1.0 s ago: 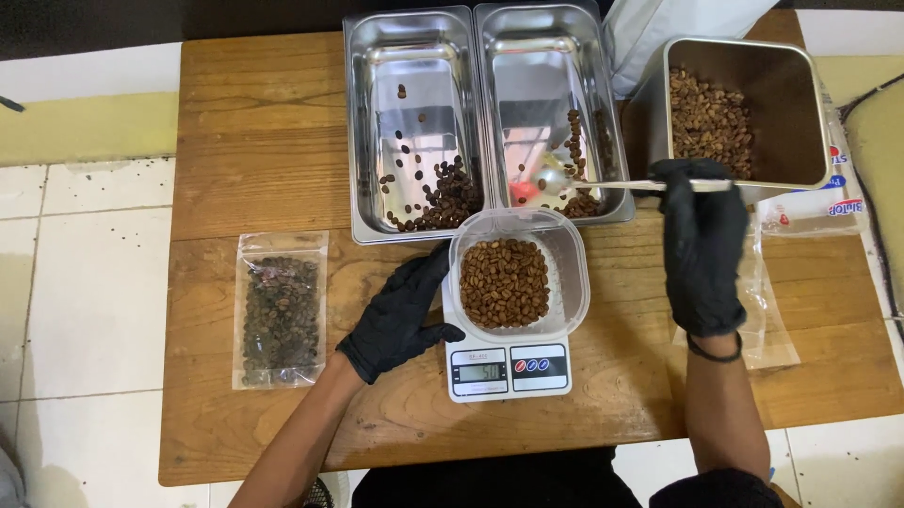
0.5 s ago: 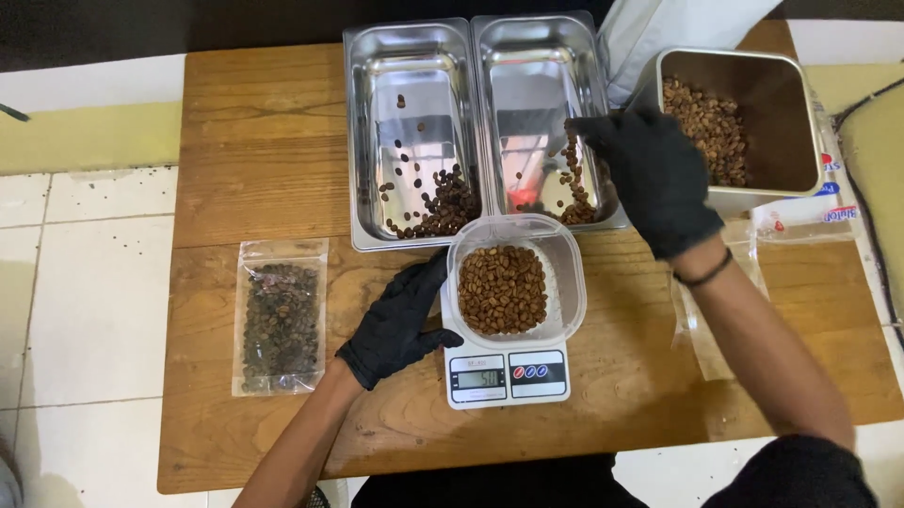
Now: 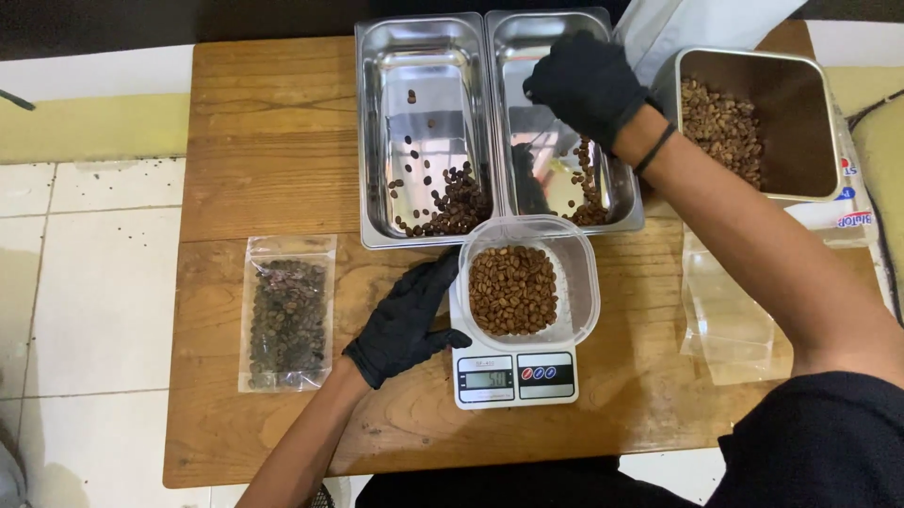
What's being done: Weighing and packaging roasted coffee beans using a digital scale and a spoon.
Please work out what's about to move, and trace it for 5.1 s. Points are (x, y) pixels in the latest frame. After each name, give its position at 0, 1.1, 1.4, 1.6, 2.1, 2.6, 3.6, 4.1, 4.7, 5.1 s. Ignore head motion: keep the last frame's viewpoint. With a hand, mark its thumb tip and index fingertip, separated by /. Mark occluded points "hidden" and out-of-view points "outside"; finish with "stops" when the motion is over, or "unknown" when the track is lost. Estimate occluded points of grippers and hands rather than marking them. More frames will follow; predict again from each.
long metal spoon: (542, 124) (584, 205) (592, 223) (614, 203) (584, 208) (586, 213) (671, 215) (594, 224) (600, 221) (656, 217)
left hand: (468, 336)/(455, 260) (476, 349)/(459, 260) (480, 339)/(459, 255) (482, 333)/(457, 252) (466, 305)/(459, 247) (469, 310)/(455, 249) (472, 335)/(461, 256) (479, 344)/(457, 259) (479, 339)/(457, 257) (471, 333)/(460, 258)
right hand: (545, 82)/(550, 96) (583, 189)/(588, 178) (605, 208)/(607, 201) (618, 193)/(631, 187) (593, 202)/(600, 195) (598, 195)/(599, 193) (734, 230)/(686, 230) (625, 213)/(626, 219) (631, 204)/(604, 206) (726, 221)/(674, 231)

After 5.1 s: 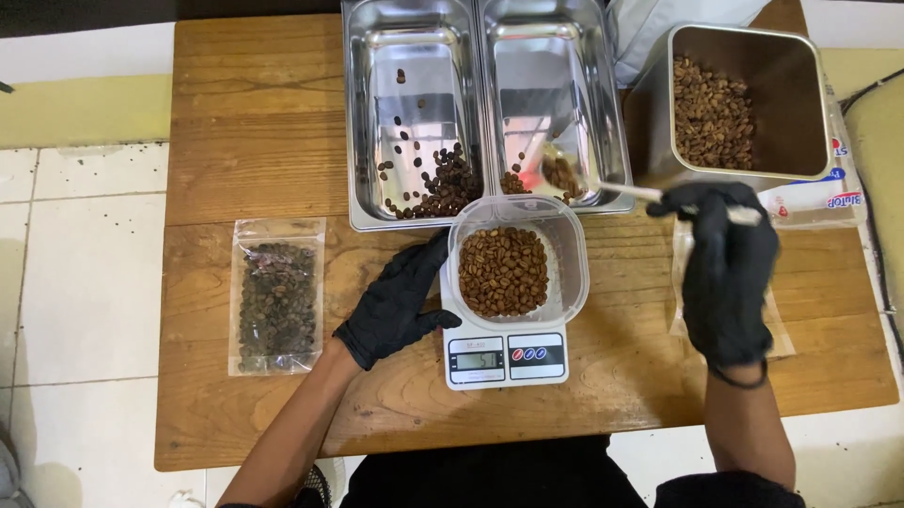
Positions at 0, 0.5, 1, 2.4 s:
long metal spoon: (644, 193) (587, 169) (573, 185) (590, 169)
right hand: (713, 196)/(662, 208) (622, 165)/(605, 164) (592, 164)/(588, 166) (628, 172)/(605, 165)

